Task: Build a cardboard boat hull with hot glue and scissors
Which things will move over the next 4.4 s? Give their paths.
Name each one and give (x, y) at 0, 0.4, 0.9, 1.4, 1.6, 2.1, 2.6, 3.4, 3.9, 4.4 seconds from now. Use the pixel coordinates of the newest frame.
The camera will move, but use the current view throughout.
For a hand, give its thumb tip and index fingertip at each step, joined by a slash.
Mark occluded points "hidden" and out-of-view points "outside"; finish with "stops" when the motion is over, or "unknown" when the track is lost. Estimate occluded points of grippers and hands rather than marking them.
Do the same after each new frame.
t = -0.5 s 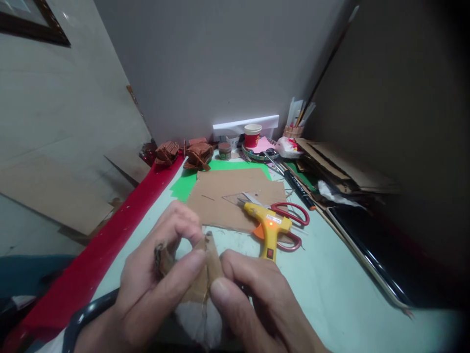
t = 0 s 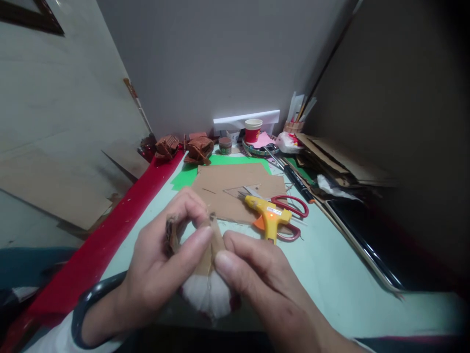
brown and white cardboard boat hull: (206, 270) (211, 274) (222, 282) (219, 291) (218, 291) (222, 295) (220, 294) (226, 308) (227, 300) (227, 306)
left hand: (203, 221)/(200, 240) (211, 222)/(207, 241) (229, 232)/(220, 247) (223, 242)/(217, 259) (221, 238)/(216, 256) (222, 243)/(217, 264) (220, 241)/(216, 263) (230, 243)/(222, 267) (221, 242)/(225, 266) (224, 244)/(226, 266)
right hand: (211, 248)/(229, 289) (215, 247)/(235, 290) (227, 288)/(235, 301) (225, 297)/(236, 310) (222, 297)/(239, 312) (221, 297)/(239, 321) (210, 321)/(246, 340) (278, 208)/(286, 249) (227, 236)/(227, 238) (219, 226)/(239, 251)

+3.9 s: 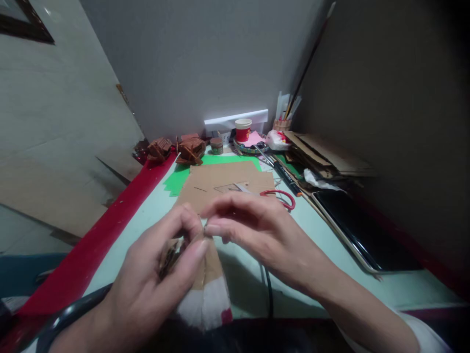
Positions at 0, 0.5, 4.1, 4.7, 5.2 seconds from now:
brown and white cardboard boat hull: (202, 280) (202, 286) (187, 262) (184, 274) (188, 274)
red-handled scissors: (278, 199) (278, 199) (280, 248) (275, 252) (279, 250)
left hand: (199, 230)/(201, 251) (202, 232)/(203, 251) (188, 225)/(190, 247) (195, 251)/(185, 251) (198, 255)/(179, 262)
right hand: (202, 223)/(203, 225) (196, 215)/(215, 237) (285, 311)/(258, 233) (278, 285)/(251, 239) unknown

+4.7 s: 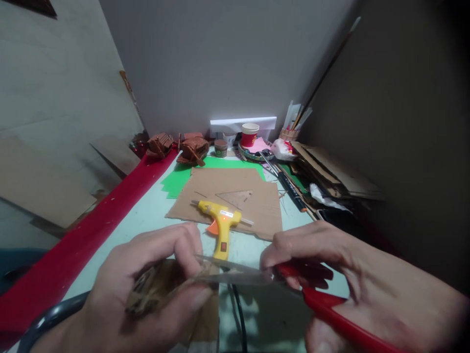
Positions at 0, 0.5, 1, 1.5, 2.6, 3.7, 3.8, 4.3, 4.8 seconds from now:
brown and white cardboard boat hull: (185, 312) (190, 311) (189, 316) (189, 318) (184, 291) outside hidden hidden outside
red-handled scissors: (294, 289) (299, 287) (305, 286) (300, 291) (286, 235) (322, 276) stops
left hand: (199, 278)/(188, 280) (201, 283)/(179, 293) (205, 279)/(177, 296) (209, 285)/(175, 301) (193, 230)/(167, 266) unknown

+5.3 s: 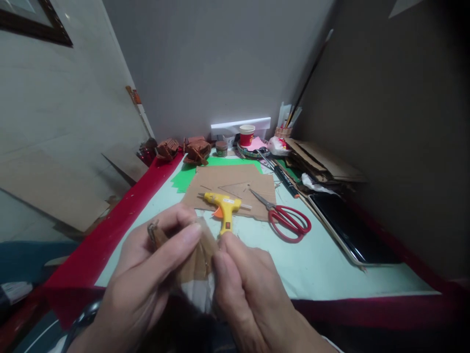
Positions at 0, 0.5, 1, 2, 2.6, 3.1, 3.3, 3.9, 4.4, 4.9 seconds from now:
brown and white cardboard boat hull: (194, 268) (192, 268) (203, 251) (209, 235) (207, 249) (218, 271) (222, 277) (169, 294) (153, 295) (158, 294)
left hand: (209, 222)/(198, 240) (200, 221)/(189, 253) (185, 236)/(186, 215) (201, 248)/(194, 203) (205, 263)/(200, 186) (207, 277)/(201, 188) (208, 261)/(203, 192) (169, 197)/(237, 205) (185, 198)/(249, 203) (170, 195)/(236, 194)
right hand: (215, 250)/(224, 287) (208, 259)/(217, 286) (223, 239)/(238, 268) (215, 236)/(213, 237) (218, 260)/(219, 206) (333, 238)/(313, 243) (313, 193)/(311, 215) (249, 216)/(242, 242) (259, 217)/(270, 264) (241, 233)/(234, 245)

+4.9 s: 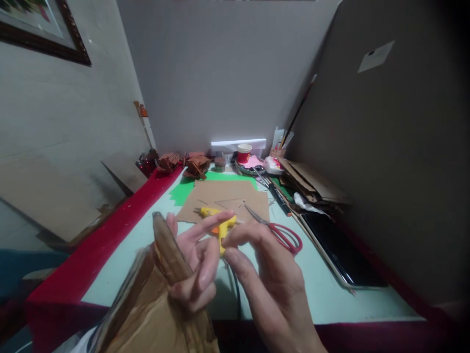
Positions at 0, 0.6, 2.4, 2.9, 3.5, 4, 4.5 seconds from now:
brown and white cardboard boat hull: (156, 304) (162, 320) (101, 323) (137, 291) (167, 264) (184, 253) (196, 260)
left hand: (172, 210)/(232, 213) (180, 201)/(221, 188) (167, 199)/(220, 201) (148, 197)/(174, 222) (150, 196)/(165, 206) (171, 209)/(175, 216) (188, 235)/(177, 250)
right hand: (234, 249)/(227, 260) (242, 249)/(258, 294) (261, 250)/(259, 290) unknown

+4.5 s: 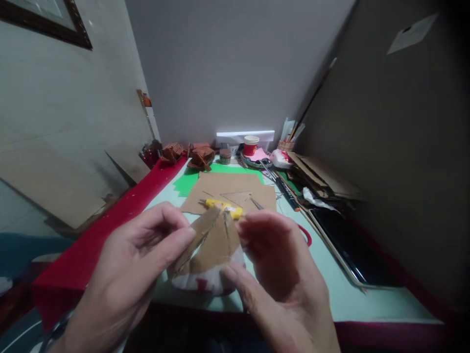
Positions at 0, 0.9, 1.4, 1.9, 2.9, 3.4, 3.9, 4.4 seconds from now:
brown and white cardboard boat hull: (207, 253) (215, 260) (221, 270) (234, 269) (221, 257) (223, 264) (214, 275) (212, 277)
left hand: (199, 225)/(186, 241) (212, 278)/(195, 255) unknown
right hand: (228, 264)/(247, 224) (232, 265)/(249, 235) (234, 277)/(249, 238) (239, 255)/(253, 220) (218, 268)/(233, 224) (216, 280)/(229, 241) (189, 297)/(213, 273) (192, 291)/(207, 270)

